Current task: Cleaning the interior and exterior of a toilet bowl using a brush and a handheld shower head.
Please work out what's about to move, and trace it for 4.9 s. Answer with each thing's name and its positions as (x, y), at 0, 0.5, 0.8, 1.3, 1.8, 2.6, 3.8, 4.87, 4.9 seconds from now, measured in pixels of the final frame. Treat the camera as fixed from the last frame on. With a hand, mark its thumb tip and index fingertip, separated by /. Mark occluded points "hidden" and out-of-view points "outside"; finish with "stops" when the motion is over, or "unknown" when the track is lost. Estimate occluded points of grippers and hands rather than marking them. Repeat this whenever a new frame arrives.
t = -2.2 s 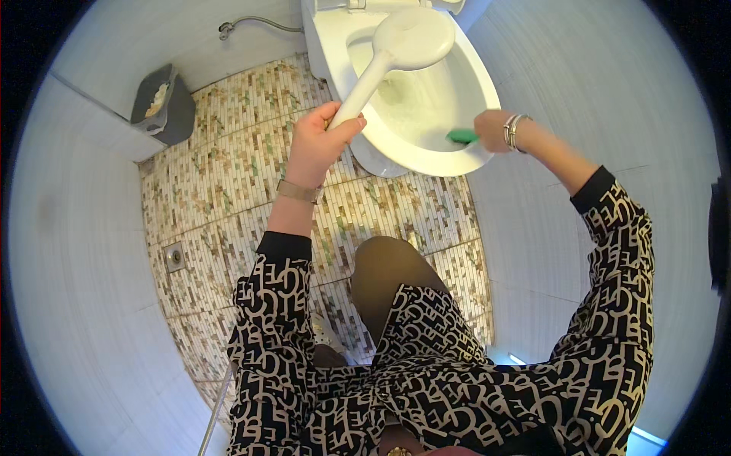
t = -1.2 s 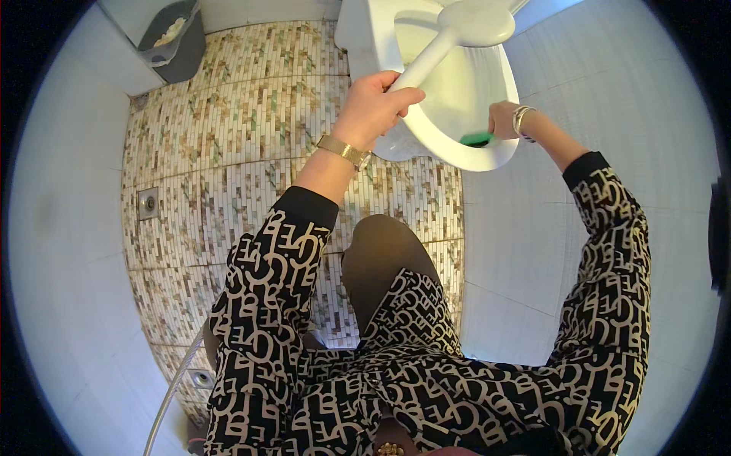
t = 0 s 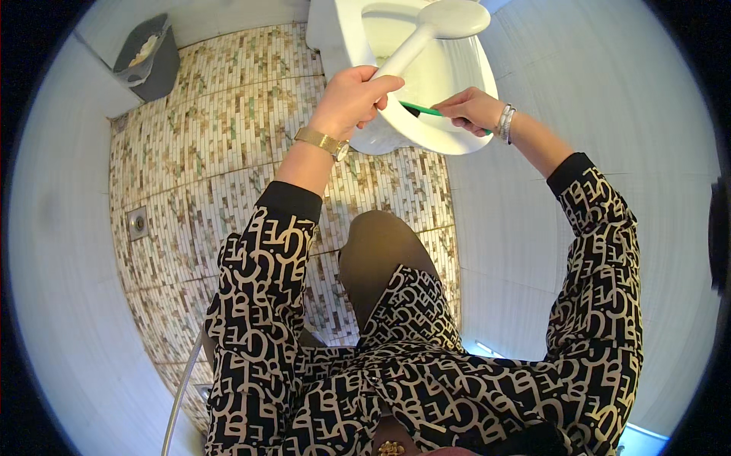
white handheld shower head: (426, 33) (414, 34) (412, 39) (359, 35) (281, 88) (279, 96) (248, 96) (258, 73) (267, 62)
green scrub brush: (432, 112) (448, 137) (399, 151) (380, 137) (368, 108) (379, 144) (362, 116) (351, 103) (357, 106)
left hand: (401, 81)/(396, 91) (382, 80)/(379, 89) (382, 83)/(381, 91) (346, 81)/(343, 97) (301, 114)/(318, 135) (300, 117)/(313, 136) (270, 116)/(282, 134) (281, 95)/(292, 114) (287, 89)/(297, 109)
right hand: (453, 116)/(447, 119) (464, 174)/(464, 147) (420, 181)/(428, 153) (402, 163)/(402, 146) (373, 139)/(379, 129) (379, 161)/(382, 161) (361, 147)/(364, 151) (354, 126)/(356, 129) (357, 127)/(358, 131)

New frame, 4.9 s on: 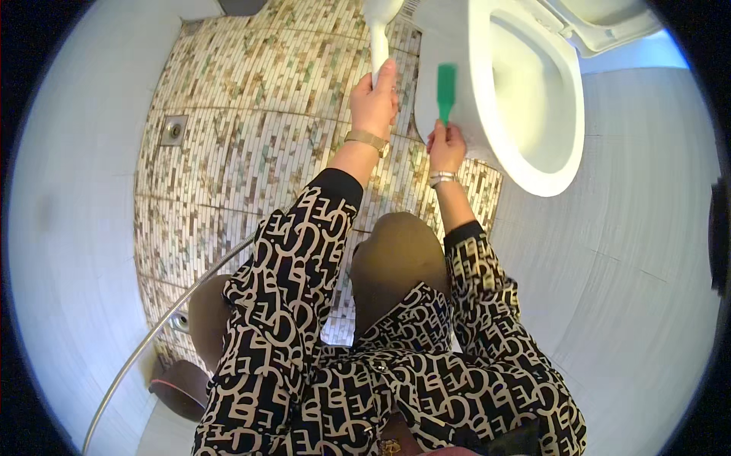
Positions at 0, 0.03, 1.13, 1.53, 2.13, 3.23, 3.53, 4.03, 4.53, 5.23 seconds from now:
white handheld shower head: (378, 30) (391, 23) (557, 223) (513, 238) (511, 240) (500, 224) (500, 219) (498, 219) (505, 237) (502, 227)
green scrub brush: (445, 99) (449, 105) (514, 203) (475, 192) (473, 175) (469, 159) (454, 152) (465, 153) (492, 169) (436, 144)
left hand: (393, 61)/(394, 84) (401, 58)/(402, 81) (515, 211)/(519, 190) (483, 224)/(491, 212) (484, 229)/(492, 218) (477, 213)/(490, 204) (476, 208)/(488, 197) (472, 208)/(487, 199) (476, 221)/(494, 212) (478, 218)/(490, 206)
right hand: (440, 122)/(439, 126) (442, 124)/(440, 129) (492, 227)/(489, 226) (468, 204)/(458, 203) (468, 175)/(459, 171) (464, 162)/(451, 155) (450, 152)/(438, 148) (460, 160)/(445, 155) (481, 172)/(465, 167) (441, 162)/(430, 162)

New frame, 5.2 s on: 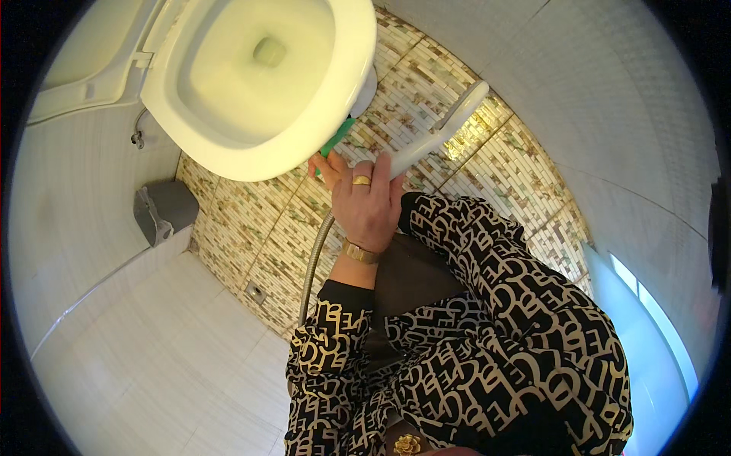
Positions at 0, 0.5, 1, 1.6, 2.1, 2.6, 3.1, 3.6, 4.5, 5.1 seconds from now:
white handheld shower head: (437, 137) (419, 138) (441, 114) (473, 79) (123, 36) (131, 193) (117, 194) (101, 228) (94, 246) (91, 259)
green scrub brush: (332, 140) (364, 98) (371, 48) (401, 19) outside outside (318, 77) (240, 95) (176, 27) (155, 39)
left hand: (398, 174)/(385, 155) (384, 179)/(370, 160) (398, 159)/(384, 140) (422, 133)/(400, 106) (156, 102)/(176, 97) (180, 232)/(192, 217) (165, 231)/(179, 214) (140, 240)/(153, 227) (123, 253)/(131, 238) (114, 266)/(120, 252)
right hand: (356, 141)/(352, 151) (349, 114)/(352, 118) (368, 84)/(371, 69) (405, 39)/(393, 48) outside outside (317, 58)/(327, 53) (238, 87)/(247, 82) (192, 13)/(187, 12) (171, 31)/(160, 30)

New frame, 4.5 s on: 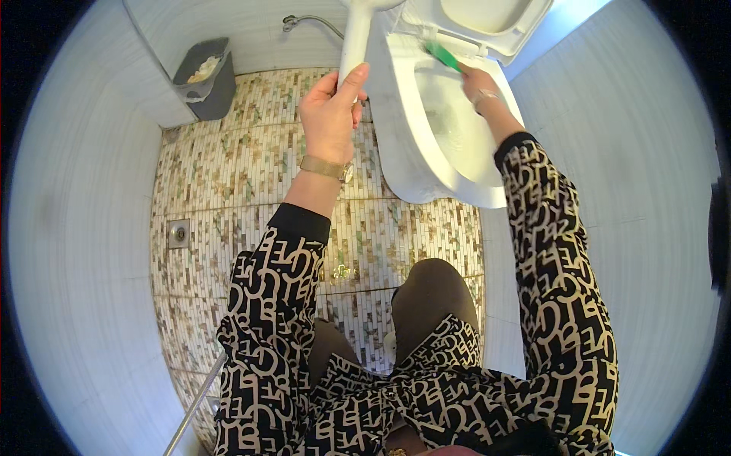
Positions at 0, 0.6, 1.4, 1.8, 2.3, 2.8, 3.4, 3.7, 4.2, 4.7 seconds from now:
white handheld shower head: (359, 23) (356, 18) (375, 25) (377, 29) (371, 37) (399, 27) (414, 47) (420, 46) (400, 47) (377, 33)
green scrub brush: (449, 59) (442, 46) (424, 56) (441, 56) (401, 70) (507, 85) (429, 85) (497, 94) (363, 76) (389, 54)
left hand: (362, 67)/(362, 75) (356, 55)/(358, 62) (376, 62)/(375, 69) (374, 75)/(371, 83) (369, 80)/(364, 87) (395, 74)/(388, 81) (404, 95)/(396, 99) (405, 91)/(398, 95) (403, 88)/(397, 95) (377, 71)/(374, 80)
right hand: (465, 73)/(459, 65) (452, 60)/(448, 48) (438, 68)/(437, 59) (446, 71)/(445, 67) (420, 81)/(416, 75) (505, 94)/(505, 97) (451, 99)/(450, 95) (509, 102)/(507, 100) (404, 87)/(402, 84) (401, 60)/(400, 57)

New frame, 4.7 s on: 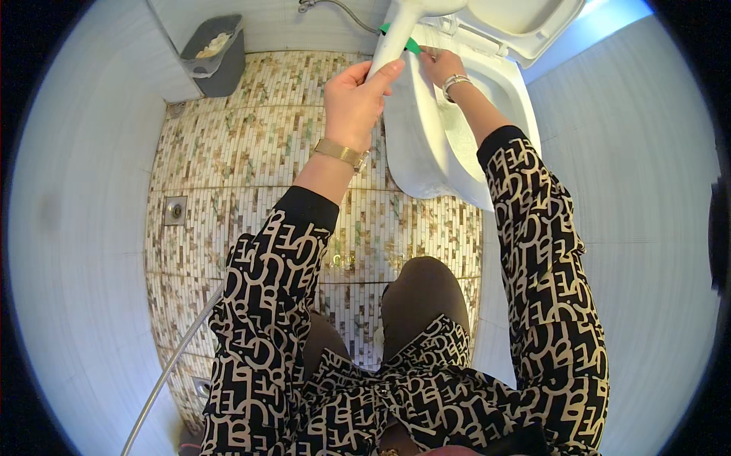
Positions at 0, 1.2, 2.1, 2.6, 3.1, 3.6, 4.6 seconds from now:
white handheld shower head: (403, 23) (427, 40) (419, 33) (419, 32) (429, 46) (422, 38) (462, 48)
green scrub brush: (411, 46) (483, 74) (434, 66) (447, 87) (435, 76) (437, 73) (507, 86)
left hand: (400, 63)/(394, 71) (418, 81)/(411, 86) (414, 74)/(407, 80) (415, 69)/(408, 75) (420, 79)/(414, 83) (412, 74)/(407, 78) (445, 84)/(435, 87)
right hand: (422, 53)/(422, 50) (500, 88)/(503, 91) (443, 82)/(445, 77) (460, 109)/(458, 104) (451, 88)/(450, 81) (447, 86)/(448, 82) (521, 90)/(519, 88)

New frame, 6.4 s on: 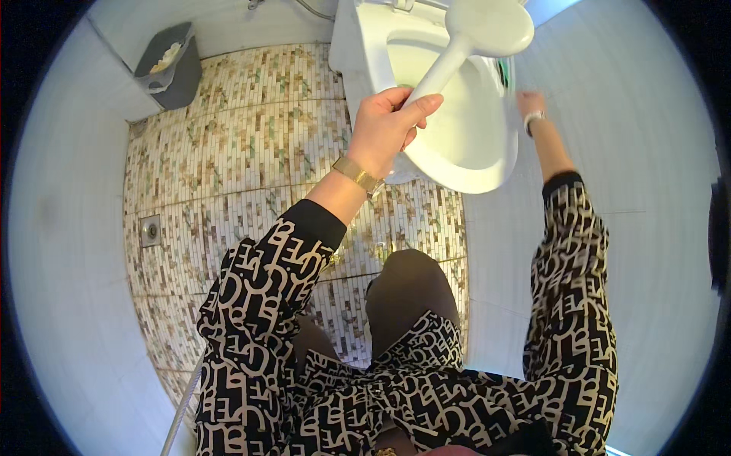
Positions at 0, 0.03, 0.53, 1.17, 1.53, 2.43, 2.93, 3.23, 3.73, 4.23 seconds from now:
white handheld shower head: (460, 49) (448, 50) (463, 49) (483, 91) (481, 78) (362, 28) (355, 31) (383, 30) (367, 32) (406, 45)
green scrub brush: (505, 76) (498, 80) (505, 76) (500, 131) (503, 130) (415, 141) (393, 57) (458, 70) (402, 78) (429, 135)
left hand: (435, 99)/(432, 107) (427, 99)/(423, 107) (434, 100)/(429, 110) (448, 132)/(438, 137) (445, 121)/(435, 125) (355, 70)/(345, 76) (356, 65)/(347, 72) (379, 62)/(370, 67) (358, 70)/(348, 73) (391, 84)/(382, 86)
right hand: (514, 90)/(517, 95) (510, 96)/(513, 101) (508, 96)/(510, 100) (512, 147)/(513, 146) (517, 147)/(519, 149) (439, 157)/(437, 143) (407, 72)/(409, 68) (454, 71)/(453, 74) (399, 74)/(405, 81) (427, 133)/(428, 144)

